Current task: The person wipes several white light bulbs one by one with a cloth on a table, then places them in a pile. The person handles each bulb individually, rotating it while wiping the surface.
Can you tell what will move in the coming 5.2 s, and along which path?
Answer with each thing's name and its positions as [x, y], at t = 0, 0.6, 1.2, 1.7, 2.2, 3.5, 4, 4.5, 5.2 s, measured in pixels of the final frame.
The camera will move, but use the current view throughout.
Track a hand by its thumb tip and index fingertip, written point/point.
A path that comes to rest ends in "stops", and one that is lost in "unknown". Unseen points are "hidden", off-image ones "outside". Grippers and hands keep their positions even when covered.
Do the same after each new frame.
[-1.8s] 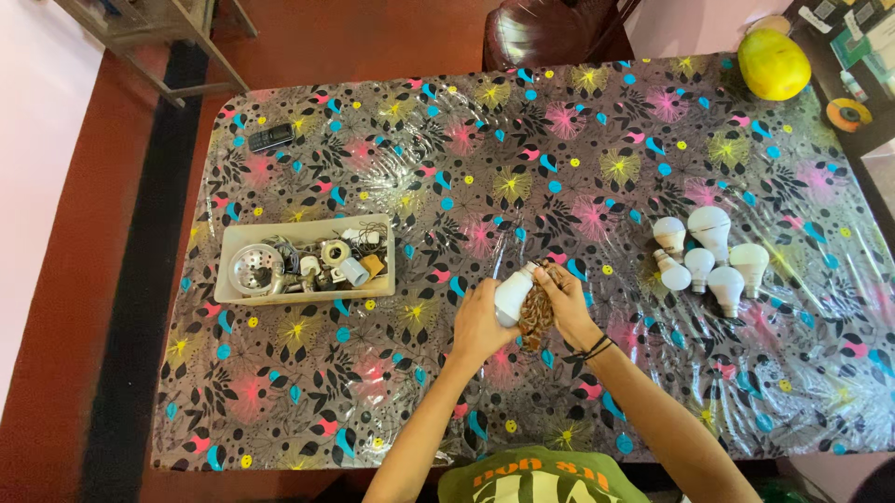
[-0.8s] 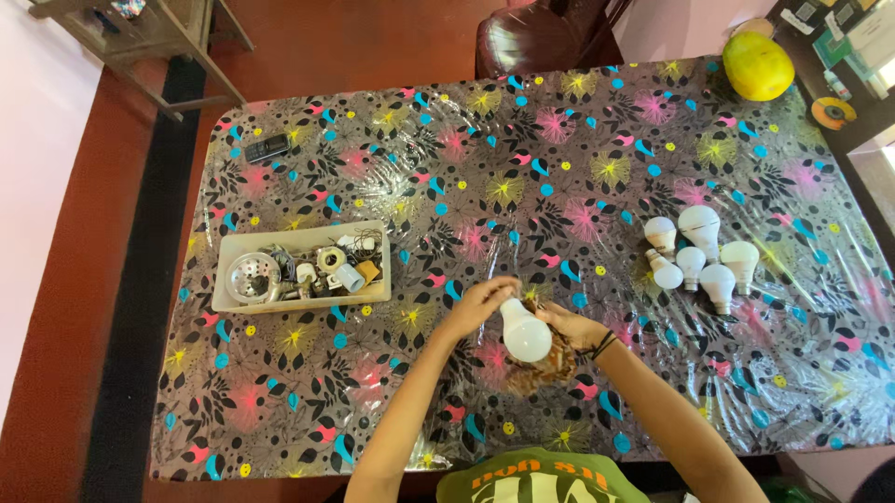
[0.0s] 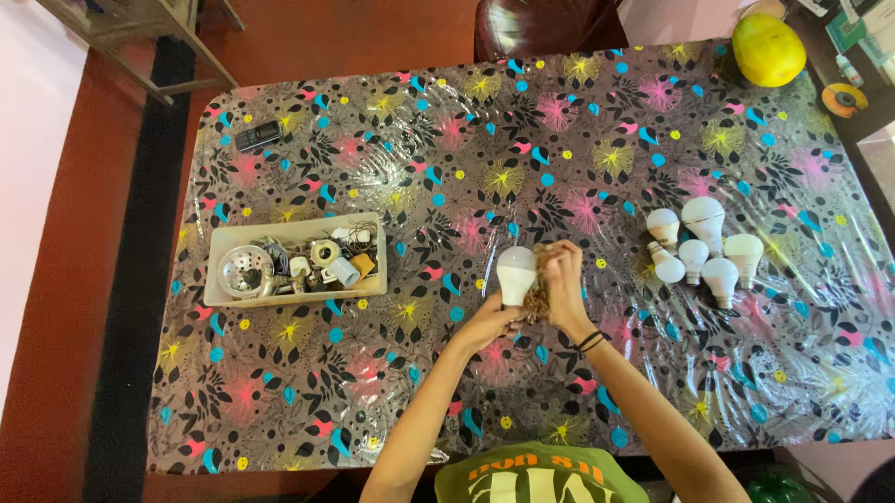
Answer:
brown patterned cloth: [541, 284] [527, 296] [530, 292] [530, 300] [531, 315] [526, 307] [530, 317] [543, 304] [544, 283]
right hand: [550, 265]/[546, 254] [515, 303]/[509, 291] [522, 292]/[519, 282] [518, 296]/[518, 288] [515, 309]/[517, 301] [517, 311]/[505, 301] [525, 318]/[507, 306] [533, 324]/[510, 309] [536, 286]/[521, 272]

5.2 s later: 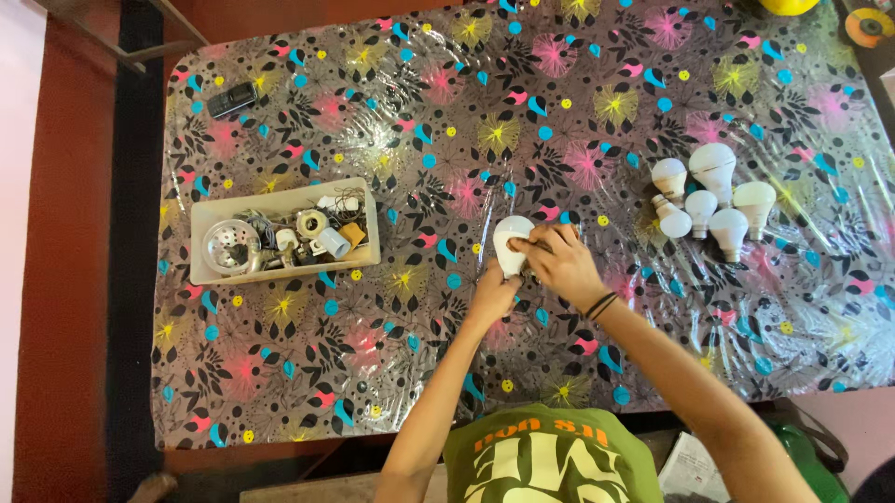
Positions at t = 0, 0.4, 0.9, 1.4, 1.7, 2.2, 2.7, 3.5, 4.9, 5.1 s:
large white light bulb: [512, 245] [512, 244] [514, 247] [515, 250] [511, 254] [515, 255] [523, 276] [514, 242] [515, 252] [508, 257]
brown patterned cloth: [540, 251] [540, 253] [535, 250] [538, 254] [536, 260] [553, 250] [567, 251] [547, 245] [551, 263] [538, 272]
left hand: [517, 279]/[511, 269] [514, 281]/[499, 258] [515, 286]/[499, 266] [515, 286]/[500, 271] [512, 285]/[497, 273] [514, 290]/[497, 273] [522, 297]/[509, 283] [517, 291]/[496, 269] [512, 295]/[508, 265] [516, 285]/[510, 263]
right hand: [531, 255]/[515, 242] [519, 274]/[503, 259] [518, 279]/[500, 265] [522, 271]/[509, 257] [524, 234]/[517, 224] [531, 277]/[518, 260] [499, 257]/[511, 253] [506, 268]/[499, 254] [526, 210]/[517, 210] [540, 230]/[535, 223]

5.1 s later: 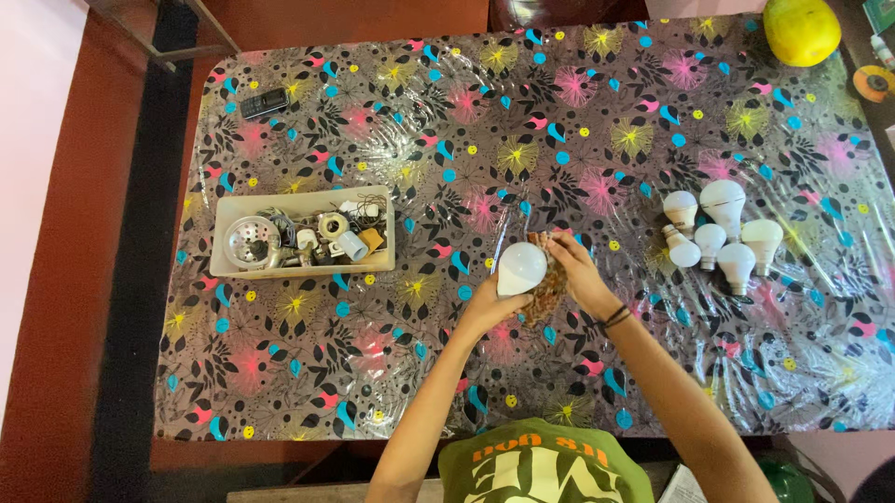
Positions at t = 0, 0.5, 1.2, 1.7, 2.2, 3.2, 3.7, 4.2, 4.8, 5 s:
large white light bulb: [520, 268] [515, 290] [522, 261] [505, 258] [528, 268] [497, 274] stops
brown patterned cloth: [548, 285] [551, 257] [540, 270] [536, 310] [562, 314] [536, 266] [515, 260] [524, 300] [516, 267] [523, 301]
left hand: [526, 296]/[522, 275] [528, 308]/[528, 286] [535, 296]/[535, 293] [504, 272]/[496, 259] [512, 273]/[505, 230] [489, 257]/[485, 260] [494, 255]/[494, 255] [504, 264]/[497, 259] [494, 255]/[491, 253] [499, 261]/[495, 253]
right hand: [553, 244]/[547, 238] [504, 275]/[514, 267] [540, 268]/[539, 256] [542, 257]/[539, 253] [541, 291]/[534, 264] [533, 272]/[545, 249] [512, 255]/[512, 247] [510, 248]/[513, 257] [510, 268]/[511, 255] [506, 250]/[513, 252]

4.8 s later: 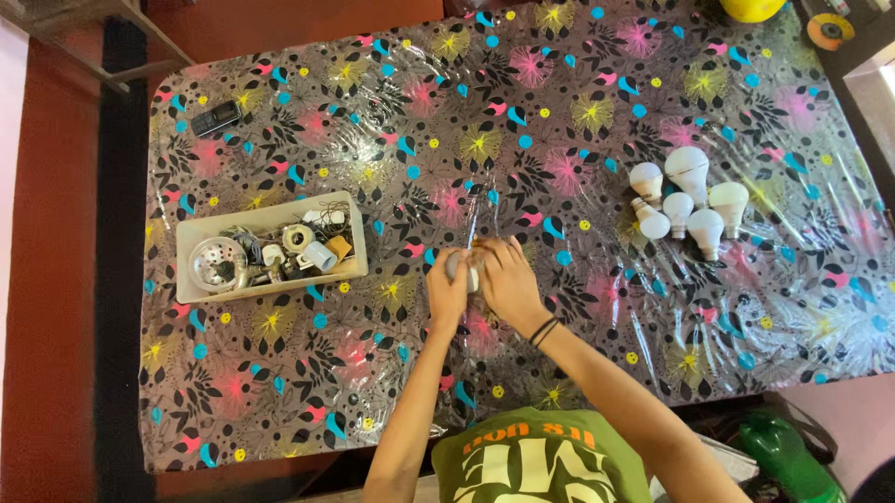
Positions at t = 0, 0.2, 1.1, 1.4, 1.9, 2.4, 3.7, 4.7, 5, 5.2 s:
large white light bulb: [468, 274] [472, 278] [471, 270] [474, 266] [474, 269] [475, 274] [473, 275] [486, 271] [493, 258] [484, 274]
brown patterned cloth: [488, 265] [499, 298] [495, 275] [503, 267] [494, 280] [501, 276] [498, 288] [520, 276] [526, 277] [510, 289]
left hand: [465, 255]/[463, 254] [471, 261]/[467, 253] [459, 259]/[462, 251] [461, 261]/[461, 252] [468, 262]/[466, 254] [471, 266]/[468, 258] [448, 262]/[472, 266] [455, 263]/[480, 270] [450, 263]/[468, 258] [456, 265]/[476, 269]
right hand: [482, 267]/[481, 254] [476, 249]/[484, 250] [487, 282]/[485, 249] [486, 292]/[470, 266] [488, 283]/[475, 258] [492, 271]/[482, 254] [488, 282]/[479, 272] [493, 308]/[481, 282] [476, 295]/[462, 267] [502, 257]/[488, 238]

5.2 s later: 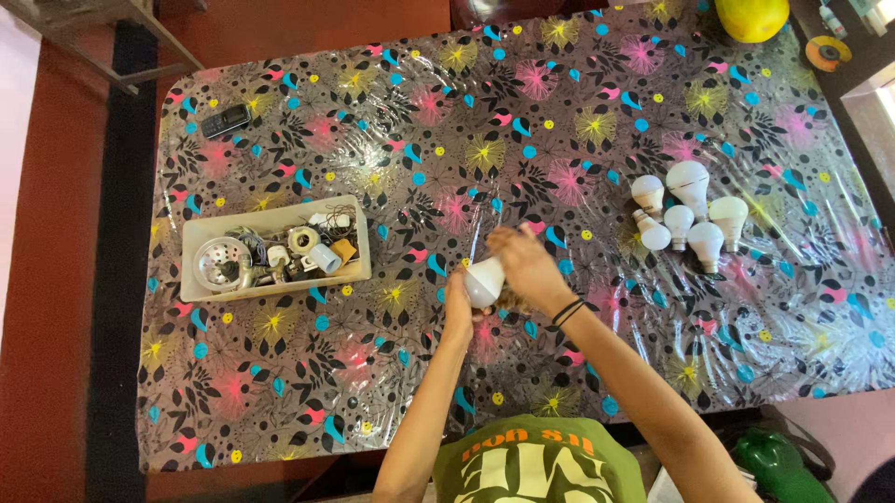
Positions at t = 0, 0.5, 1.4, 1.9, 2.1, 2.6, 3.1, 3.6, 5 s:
large white light bulb: [487, 278] [489, 279] [500, 276] [501, 260] [496, 276] [493, 276] [491, 275] [489, 264] [488, 281]
brown patterned cloth: [512, 293] [510, 277] [528, 269] [532, 268] [515, 291] [514, 283] [511, 273] [511, 293] [517, 288]
left hand: [458, 269]/[478, 272] [460, 265]/[492, 274] [472, 260]/[507, 280] [470, 259]/[484, 266] [474, 264]/[489, 271] [471, 262]/[488, 269] [466, 263]/[486, 271] [456, 256]/[483, 263] [467, 268]/[497, 276]
right hand: [505, 261]/[491, 242] [506, 273]/[497, 250] [514, 249]/[521, 229] [492, 301]/[479, 281] [506, 286]/[500, 255] [516, 270]/[500, 250] [513, 268]/[497, 245] [511, 274]/[504, 257] [515, 281]/[501, 265]

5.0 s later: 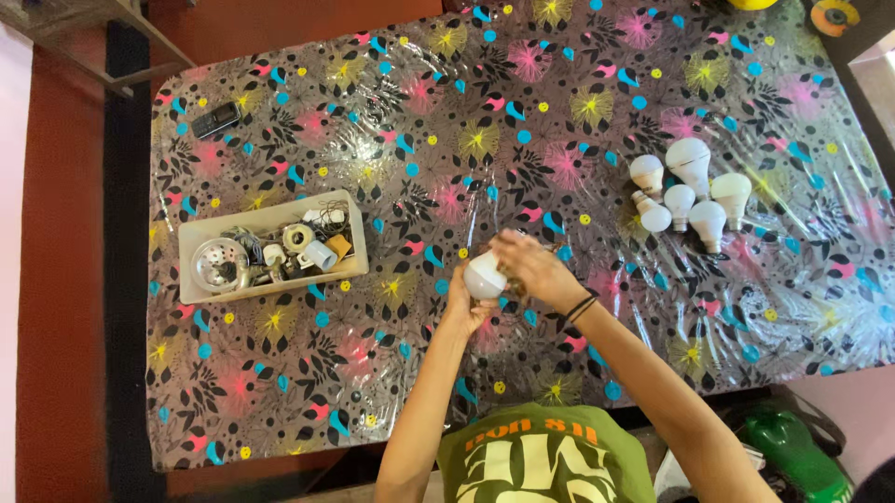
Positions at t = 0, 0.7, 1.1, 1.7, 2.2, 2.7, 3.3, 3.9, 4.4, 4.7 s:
large white light bulb: [485, 274] [543, 236] [609, 168] [627, 115] [650, 146] stops
brown patterned cloth: [516, 279] [527, 292] [516, 271] [516, 271] [516, 271] [516, 271] [516, 271] [516, 271] [516, 271] [587, 263]
medium white light bulb: [708, 224] [708, 224] [708, 224] [708, 224] [708, 224] [708, 224] [688, 221] [684, 229] [578, 262] [546, 267]
left hand: [465, 261]/[495, 268] [495, 242]/[501, 229] [536, 202]/[545, 196] [549, 176]/[552, 175] [537, 202]/[541, 202] [593, 236]/[598, 236] [652, 241]/[653, 243] [635, 230]/[645, 236] [576, 259]/[572, 250] [535, 261]/[543, 256]
right hand: [512, 273]/[498, 257] [520, 263]/[530, 229] [565, 223]/[575, 189] [573, 197]/[583, 164] [596, 222]/[607, 193] [695, 237]/[698, 224] [684, 247]/[705, 228] [716, 243]/[712, 225] [619, 234]/[614, 217] [607, 265]/[605, 246]

